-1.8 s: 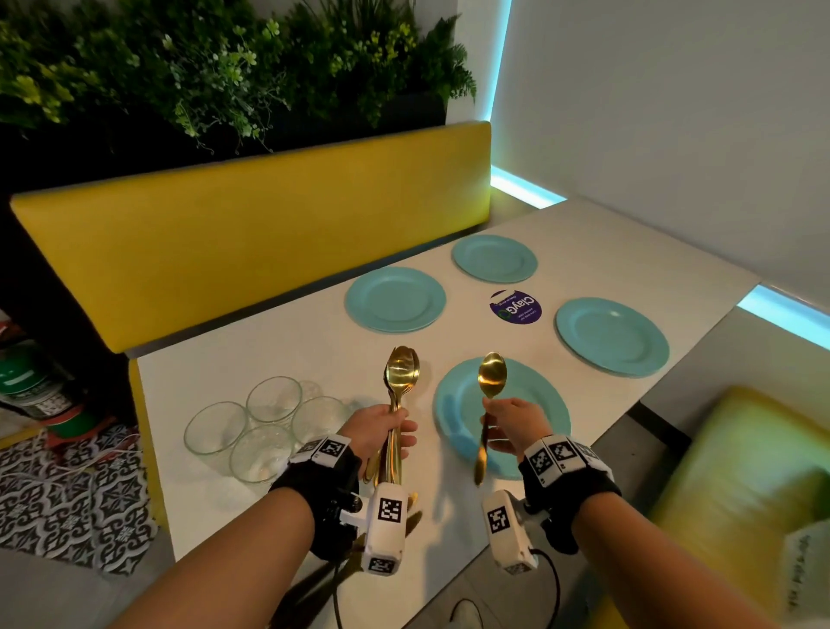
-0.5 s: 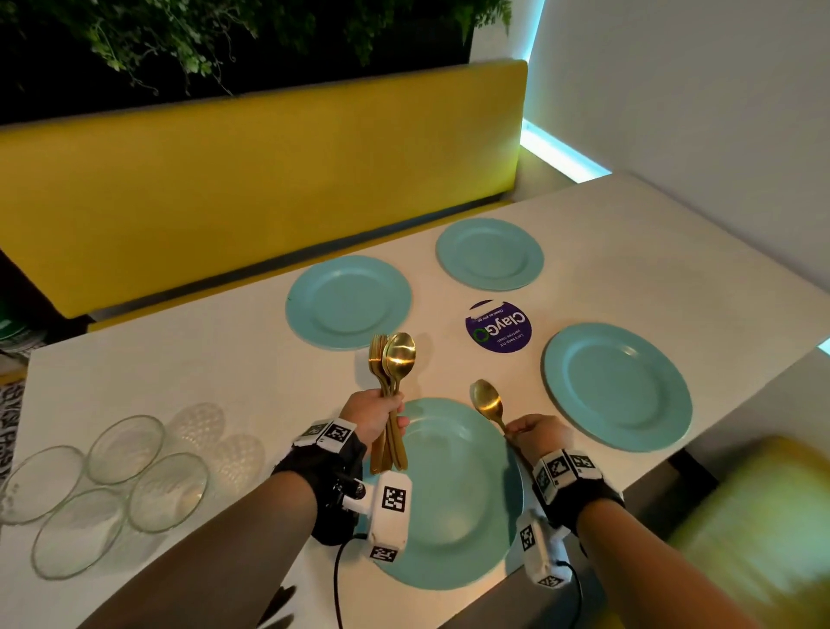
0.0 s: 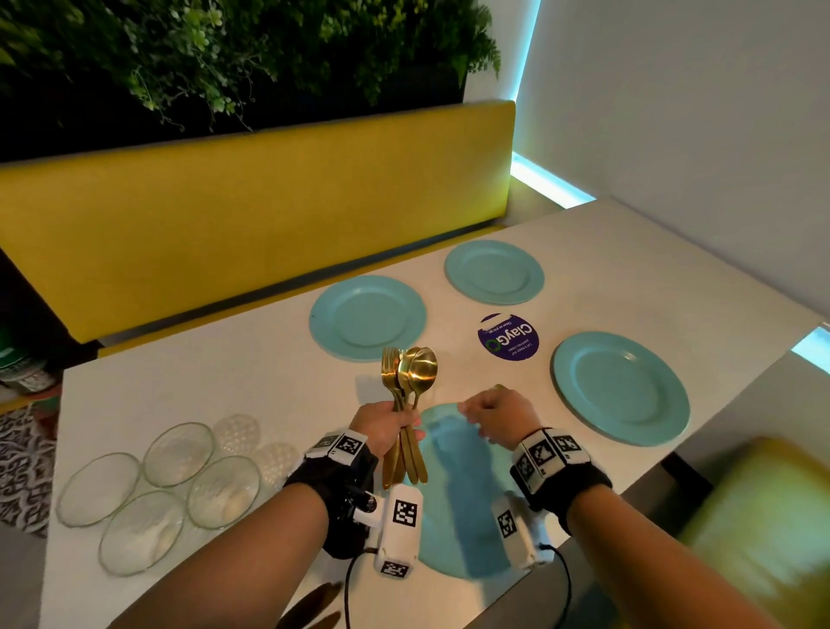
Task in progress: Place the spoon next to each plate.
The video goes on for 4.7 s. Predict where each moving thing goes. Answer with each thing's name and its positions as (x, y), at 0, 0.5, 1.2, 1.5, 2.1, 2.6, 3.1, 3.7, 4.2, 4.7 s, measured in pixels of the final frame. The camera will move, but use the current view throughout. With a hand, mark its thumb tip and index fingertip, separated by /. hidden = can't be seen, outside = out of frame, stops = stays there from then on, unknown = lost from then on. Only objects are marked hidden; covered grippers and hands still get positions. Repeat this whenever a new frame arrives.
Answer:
bunch of gold spoons and forks: (405, 409) (446, 423) (504, 327) (520, 318) (514, 321) (514, 320) (507, 316) (460, 286) (448, 284) (431, 293)
gold spoon: hidden hidden (604, 336) (651, 339) (636, 356) (632, 351) stops
gold spoon: hidden hidden hidden hidden hidden hidden (538, 299) (559, 259) (542, 259) (530, 250)
left hand: (416, 413)/(419, 414) (452, 437)/(461, 430) (516, 334)/(521, 331) (532, 322)/(533, 320) (522, 323)/(528, 324) (527, 324)/(524, 323) (517, 317)/(522, 319) (463, 284)/(472, 284) (451, 282)/(458, 282) (435, 291)/(441, 291)
right hand: (461, 402)/(462, 414) (459, 425)/(457, 434) (609, 326)/(606, 328) (659, 324)/(661, 334) (649, 342)/(650, 350) (606, 311)/(608, 323) (524, 319)/(514, 326) (561, 261)/(564, 263) (547, 270)/(546, 270) (528, 251)/(544, 256)

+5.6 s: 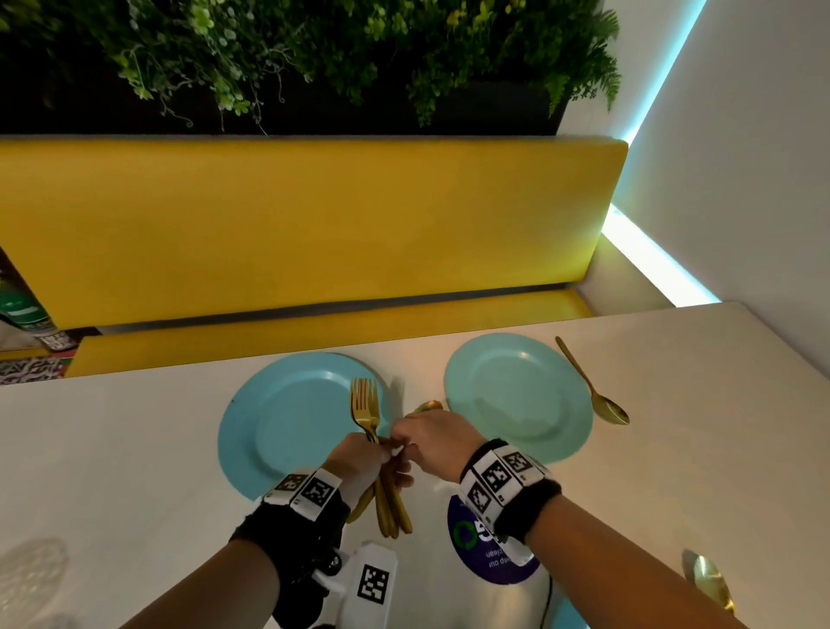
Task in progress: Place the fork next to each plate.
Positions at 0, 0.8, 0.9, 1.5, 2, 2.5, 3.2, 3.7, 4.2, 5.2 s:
bunch of gold spoons and forks: (376, 451) (301, 428) (299, 433) (279, 442) (280, 456) (296, 505) outside outside (292, 620) outside
gold spoon: (423, 412) (418, 429) (414, 429) (393, 407) stops
left hand: (389, 450)/(405, 453) (308, 418)/(317, 421) (307, 423)/(317, 425) (287, 429)/(300, 432) (291, 445)/(301, 447) (319, 505)/(317, 523) outside outside (322, 609)/outside outside
right hand: (406, 444)/(395, 439) (418, 420)/(434, 434) (413, 420)/(426, 431) (395, 391)/(396, 398) (395, 395)/(408, 409) (320, 532)/(332, 535) outside outside outside outside

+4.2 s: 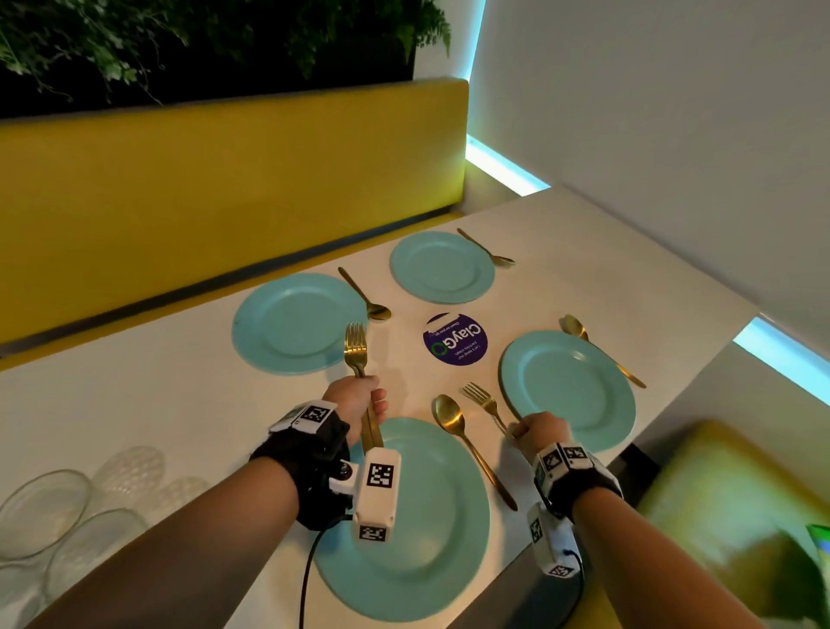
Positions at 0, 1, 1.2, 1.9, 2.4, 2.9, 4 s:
bunch of gold spoons and forks: (362, 386) (396, 399) (391, 408) (293, 533) (191, 574) (162, 595) (179, 586)
gold fork: (503, 428) (513, 418) (513, 417) (518, 412) stops
gold fork: hidden hidden hidden hidden (311, 601) (293, 585) (308, 569)
left hand: (376, 379)/(381, 384) (408, 393)/(415, 398) (395, 407)/(408, 407) (309, 534)/(325, 529) (204, 565)/(220, 567) (177, 587)/(196, 579) (187, 579)/(210, 569)
right hand: (515, 425)/(516, 435) (534, 426)/(547, 421) (508, 417)/(523, 413) (316, 536)/(302, 556) (319, 594)/(328, 601) (303, 585)/(317, 583) (323, 573)/(345, 559)

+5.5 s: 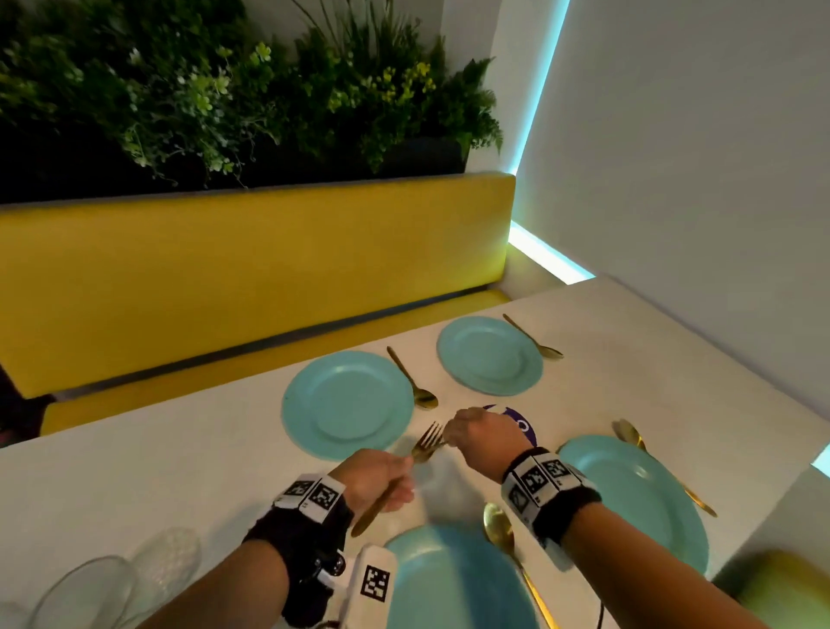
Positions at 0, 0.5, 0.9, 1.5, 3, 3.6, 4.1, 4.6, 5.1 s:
gold fork: (477, 412) (463, 390) (450, 394) (436, 366) stops
gold fork: (398, 477) (356, 413) (347, 414) (338, 413) hidden (281, 469) (269, 457) (268, 437) (275, 423)
left hand: (409, 460)/(412, 475) (359, 417)/(369, 411) (349, 415)/(353, 408) (341, 410)/(344, 406) (312, 467)/(297, 430) (202, 412)/(209, 399) (194, 417)/(201, 406) (198, 416)/(206, 407) (187, 417)/(197, 410)
right hand: (462, 442)/(445, 441) (469, 395)/(477, 402) (450, 392)/(460, 394) (436, 368)/(452, 368) (320, 449)/(312, 454) (279, 456)/(291, 469) (281, 442)/(282, 453) (266, 429)/(284, 431) (268, 421)/(290, 422)

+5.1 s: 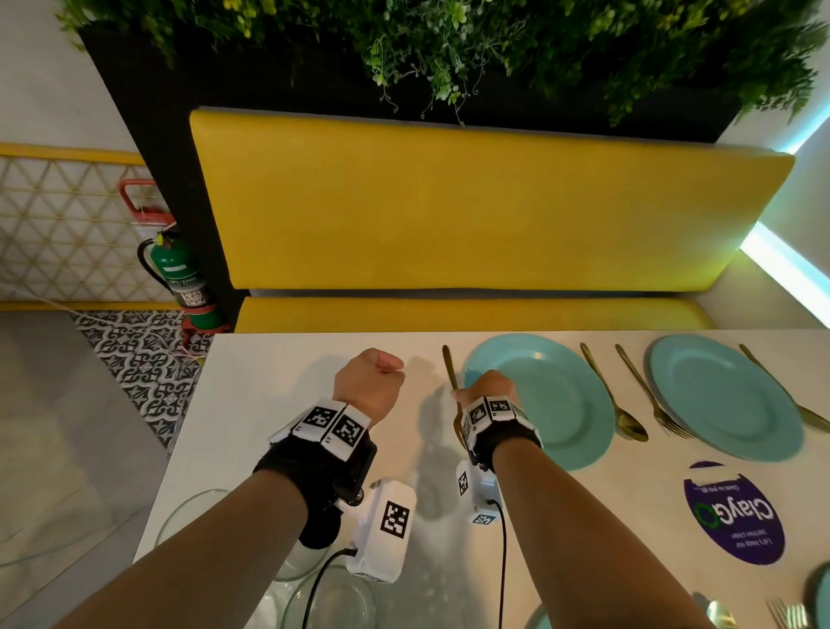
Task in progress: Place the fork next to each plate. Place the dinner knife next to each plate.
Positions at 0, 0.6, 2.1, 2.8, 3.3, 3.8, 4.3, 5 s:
left hand: (395, 367)/(401, 362) (431, 361)/(433, 352) outside outside outside outside outside outside
right hand: (450, 390)/(470, 398) (470, 390)/(493, 410) outside outside outside outside outside outside

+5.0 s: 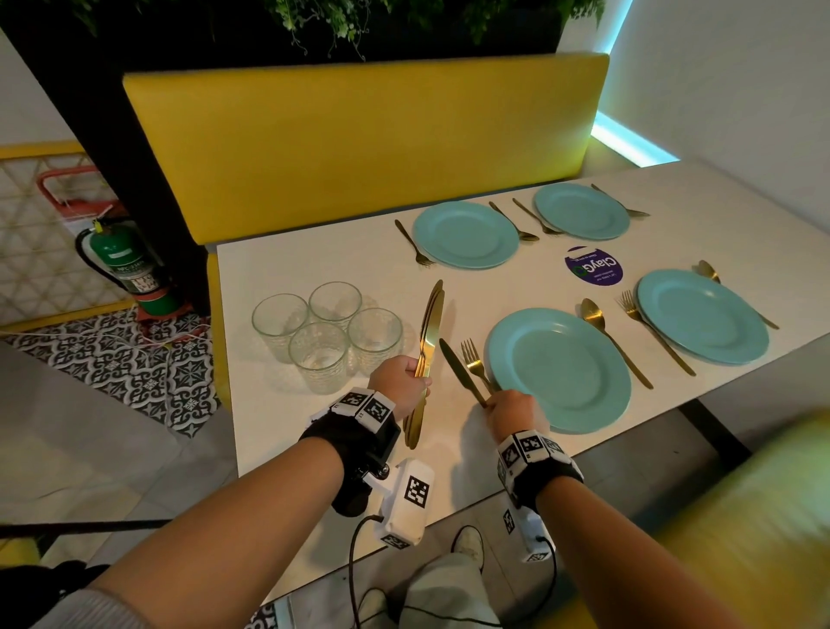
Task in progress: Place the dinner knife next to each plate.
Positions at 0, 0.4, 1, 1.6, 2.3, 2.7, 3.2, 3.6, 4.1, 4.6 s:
bunch of gold knives: (424, 363) (428, 362) (460, 340) (537, 332) (551, 271) (562, 273) (575, 279) stops
gold dinner knife: hidden hidden hidden (551, 340) (638, 319) (630, 321) (639, 328) (644, 326) (647, 327) (639, 295)
left hand: (428, 375)/(426, 371) (432, 375)/(430, 370) (464, 359)/(462, 347) (538, 354)/(538, 345) (556, 285)/(555, 282) (568, 282)/(561, 280) (583, 288)/(575, 286) (589, 290)/(581, 289) (587, 291)/(579, 290) (582, 299)/(583, 295)
right hand: (495, 402)/(491, 406) (496, 404)/(495, 408) (490, 335)/(492, 349) (540, 340)/(543, 349) (637, 327)/(641, 328) (627, 327)/(627, 331) (644, 333)/(634, 333) (651, 331)/(640, 333) (653, 332)/(644, 335) (608, 300)/(597, 298)

